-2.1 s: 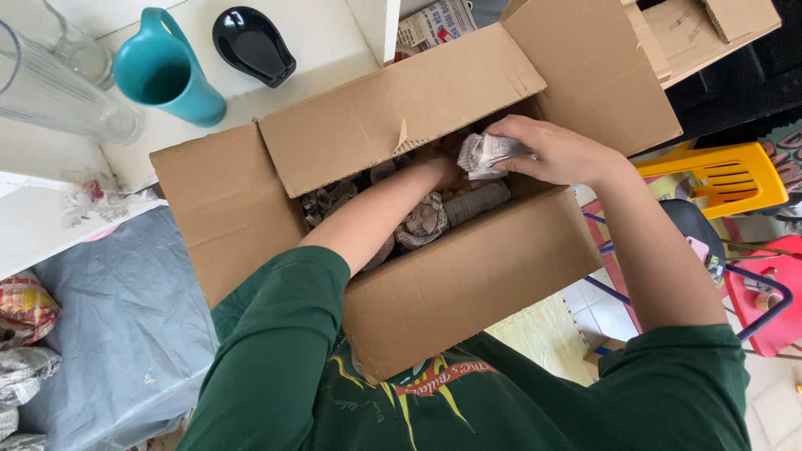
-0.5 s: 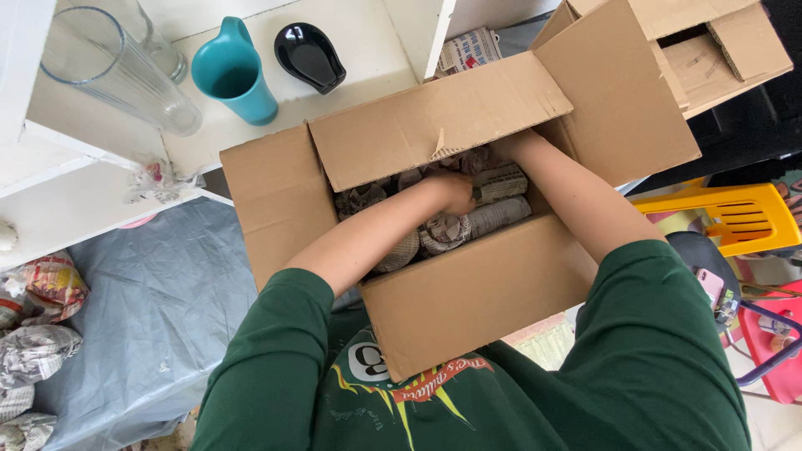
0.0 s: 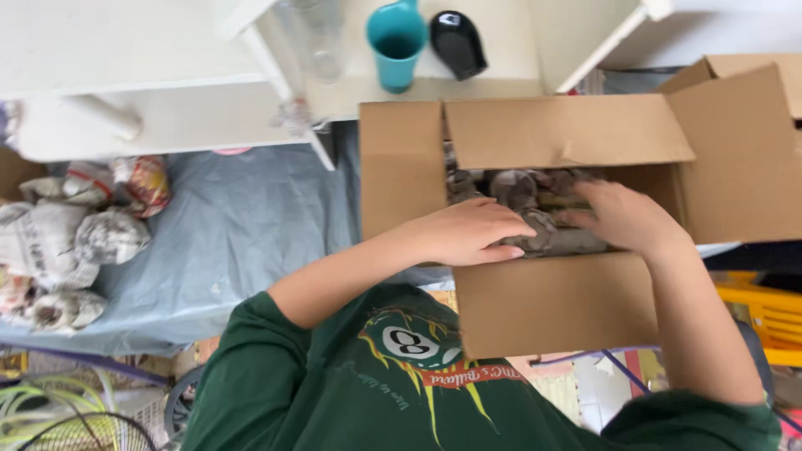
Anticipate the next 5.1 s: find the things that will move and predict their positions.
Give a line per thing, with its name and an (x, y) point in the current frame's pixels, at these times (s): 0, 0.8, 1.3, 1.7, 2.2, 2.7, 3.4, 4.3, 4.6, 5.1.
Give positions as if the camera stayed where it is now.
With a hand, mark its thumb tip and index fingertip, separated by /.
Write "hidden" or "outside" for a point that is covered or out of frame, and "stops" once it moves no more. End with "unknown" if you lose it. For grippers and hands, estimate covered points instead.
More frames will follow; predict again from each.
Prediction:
round bundle wrapped in dark-print newspaper: (112, 236) (112, 236) (112, 236) (109, 220) (93, 223) (142, 219) (259, 312) hidden hidden (567, 189)
newspaper-wrapped glass with black print: hidden hidden hidden hidden hidden (63, 231) (224, 220) (520, 254) (525, 231) (536, 183)
tall newspaper-wrapped item: (45, 244) (45, 244) (29, 207) (24, 211) (109, 229) stops
left hand: (516, 256)/(530, 236) (92, 278)/(82, 265) (39, 228)/outside (28, 243)/outside (95, 258)/(89, 250) (104, 219)/(39, 225) (264, 242)/(247, 218) (490, 289)/(518, 217) (498, 260)/(509, 201) (516, 222)/(512, 175)
right hand: (567, 218)/(578, 199) (139, 269)/(130, 241) (44, 228)/(77, 229) (42, 225)/(103, 212) (41, 222)/(75, 202) (126, 219)/(134, 208) (251, 342)/(271, 302) (577, 149)/(594, 130) (572, 138)/(589, 110) (574, 161)/(576, 144)

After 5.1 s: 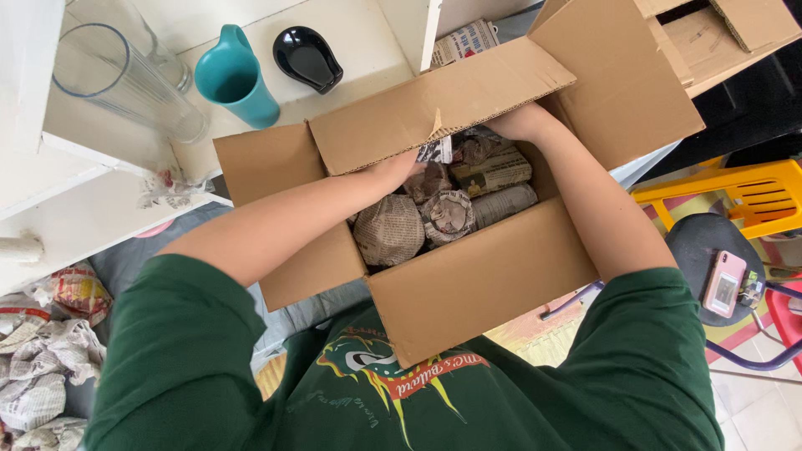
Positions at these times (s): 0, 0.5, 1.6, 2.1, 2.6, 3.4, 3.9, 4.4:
round bundle wrapped in dark-print newspaper: (477, 143) (500, 125) hidden hidden hidden hidden hidden hidden
newspaper-wrapped glass with black print: (434, 150) (432, 151) (300, 173) hidden hidden hidden hidden hidden
tall newspaper-wrapped item: (65, 351) (65, 351) (65, 351) (65, 351) (100, 318) (186, 314) (181, 330) (264, 313)
left hand: (430, 195)/(413, 150) (432, 175)/(415, 140) (195, 274)/(184, 255) (95, 360)/(16, 379) (57, 349)/(36, 355) (155, 341)/(153, 320) (106, 356)/(111, 339) (142, 335)/(196, 290)
right hand: (472, 114)/(470, 97) (440, 140)/(436, 121) (333, 286)/(315, 253) (119, 353)/(108, 337) (37, 350)/(66, 341) (165, 348)/(131, 340) (168, 354)/(149, 331) (205, 363)/(203, 350)

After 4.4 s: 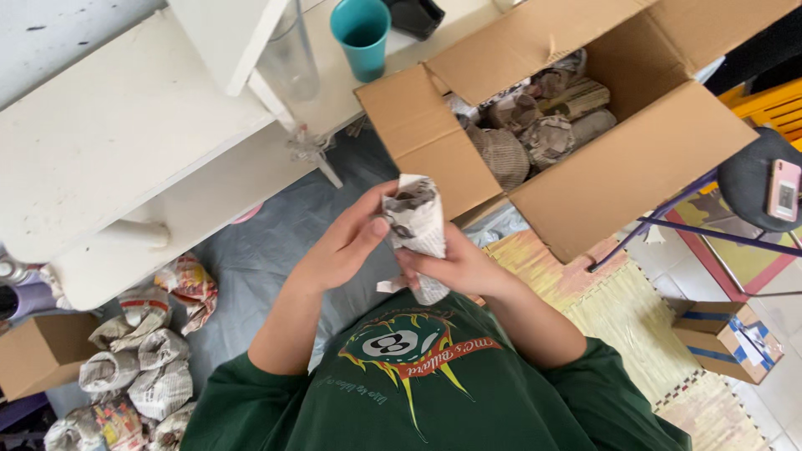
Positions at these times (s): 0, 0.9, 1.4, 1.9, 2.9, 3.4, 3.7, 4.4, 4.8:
tall newspaper-wrapped item: (417, 236) (555, 95) (550, 93) hidden hidden hidden hidden (546, 86) (546, 86)
newspaper-wrapped cup: (173, 430) (173, 430) (173, 430) (173, 430) (173, 430) (190, 408) (217, 371) (360, 252) (561, 103)
newspaper-wrapped cup: hidden hidden hidden hidden hidden hidden hidden (313, 249) (348, 203)
left hand: (382, 223)/(402, 190) (511, 154)/(506, 133) (502, 152)/(500, 132) (416, 168)/(410, 142) (185, 397)/outside (192, 391)/(160, 425) (236, 362)/(194, 370) (339, 264)/(298, 226) (377, 219)/(329, 183)
right hand: (410, 261)/(406, 251) (517, 66)/(524, 51) (541, 89)/(519, 54) (533, 101)/(546, 83) (236, 359)/(229, 355) (208, 391)/(205, 374) (225, 397)/(175, 378) (373, 276)/(360, 221) (565, 129)/(574, 76)

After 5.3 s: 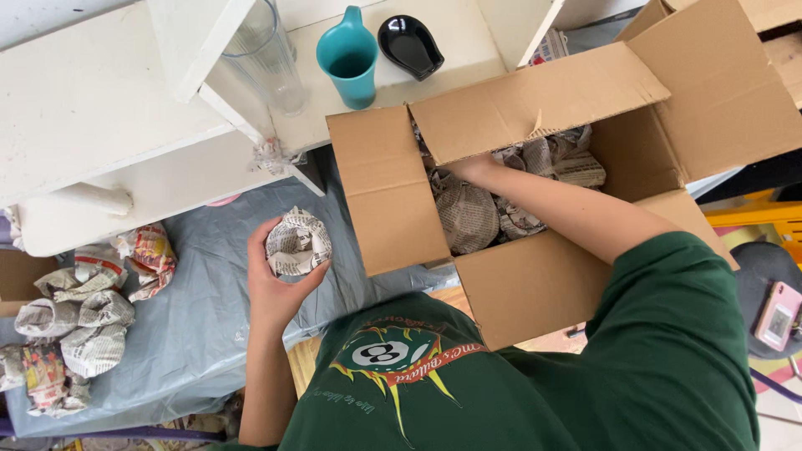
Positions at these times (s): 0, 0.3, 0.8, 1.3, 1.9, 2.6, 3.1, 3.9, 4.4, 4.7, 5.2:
newspaper-wrapped cup: (478, 174) (461, 161) (438, 144) hidden hidden hidden hidden hidden hidden hidden hidden
newspaper-wrapped cup: (297, 244) (300, 238) (516, 216) (462, 183) (466, 172) hidden hidden hidden hidden hidden hidden
round white newspaper-wrapped bundle: (93, 350) (93, 350) (93, 350) (93, 350) (93, 350) (93, 350) (87, 331) (129, 328) (249, 280) (268, 281) (278, 287)
crumpled newspaper-wrapped bundle: hidden hidden hidden hidden hidden hidden hidden (66, 344) (66, 344) (74, 342) (166, 335)
left hand: (326, 265)/(278, 222) (331, 259)/(280, 212) (489, 241)/(524, 180) (437, 207)/(461, 151) (458, 190)/(460, 152) (218, 306)/(199, 270) (103, 343)/(48, 346) (144, 339)/(66, 340) (76, 337)/(81, 367) (57, 341)/(80, 342) (160, 339)/(163, 347)
right hand: (422, 163)/(432, 129) (416, 161)/(420, 114) (505, 113)/(499, 105) (477, 161)/(469, 157) (476, 170)/(480, 167) (257, 331)/(236, 297) (169, 330)/(166, 325) (164, 332)/(170, 319) (233, 285)/(236, 277) (252, 285)/(255, 280) (263, 293)/(265, 284)

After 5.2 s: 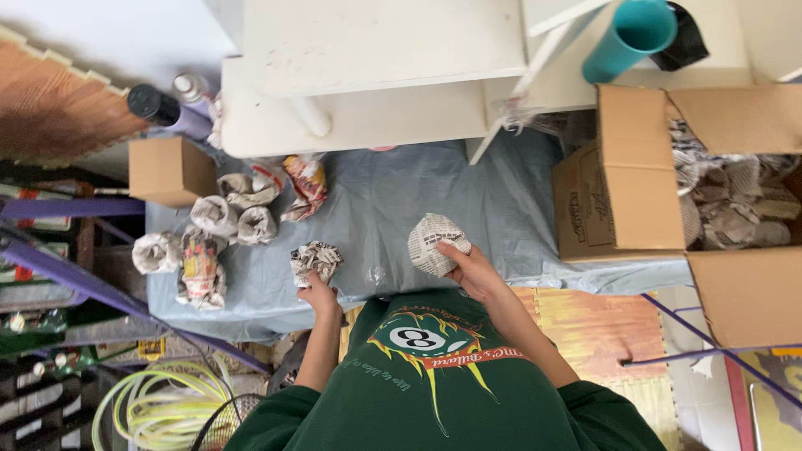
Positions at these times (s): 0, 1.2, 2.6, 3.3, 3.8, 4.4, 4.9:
round white newspaper-wrapped bundle: (437, 244) outside (774, 154) (782, 166) hidden hidden hidden
crumpled newspaper-wrapped bundle: (316, 263) (742, 165) (730, 154) hidden hidden hidden hidden
left hand: (309, 265)/(304, 274) (725, 155)/(704, 105) (741, 168)/(715, 135) (687, 215)/(702, 185) (455, 221)/(460, 205) (275, 220)/(223, 230) (260, 214)/(237, 228)
right hand: (442, 246)/(436, 238) outside (761, 158)/outside (766, 155)/outside (617, 254)/(606, 225) (322, 232)/(315, 231) (349, 236)/(343, 238)

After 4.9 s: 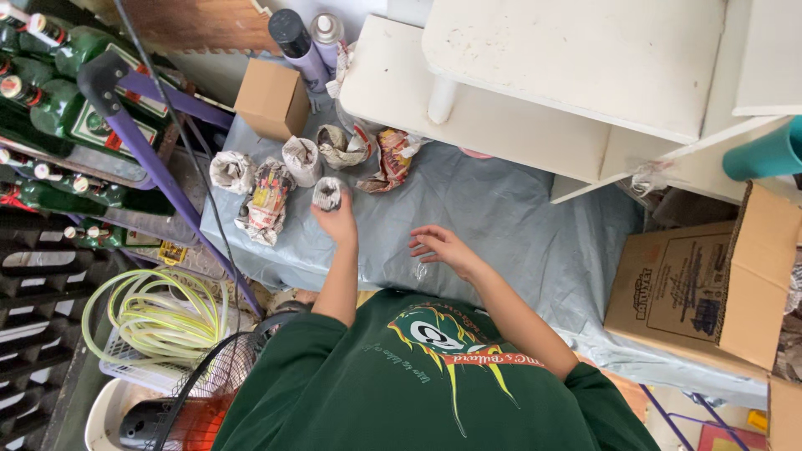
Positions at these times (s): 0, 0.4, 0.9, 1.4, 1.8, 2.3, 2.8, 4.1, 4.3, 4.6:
small newspaper-wrapped cup: (328, 194) (447, 240) (754, 419) outside outside outside hidden outside stops
cup wrapped in red and yellow newspaper: (392, 158) (392, 158) (392, 158) (392, 158) (392, 158) (392, 158) (392, 158) (466, 255) (513, 288) (598, 348)
left hand: (344, 182)/(315, 186) (447, 264)/(427, 223) (700, 402)/(747, 349) (776, 406)/(800, 388) (761, 401)/(785, 382) (747, 403)/(773, 386) (566, 295)/(574, 277) (481, 284)/(463, 242) (534, 321)/(521, 269) (644, 410)/(673, 322)
right hand: (420, 236)/(411, 234) (479, 252)/(475, 218) outside outside outside outside outside (480, 303)/(506, 254) (523, 320)/(549, 265) (676, 392)/(658, 328)

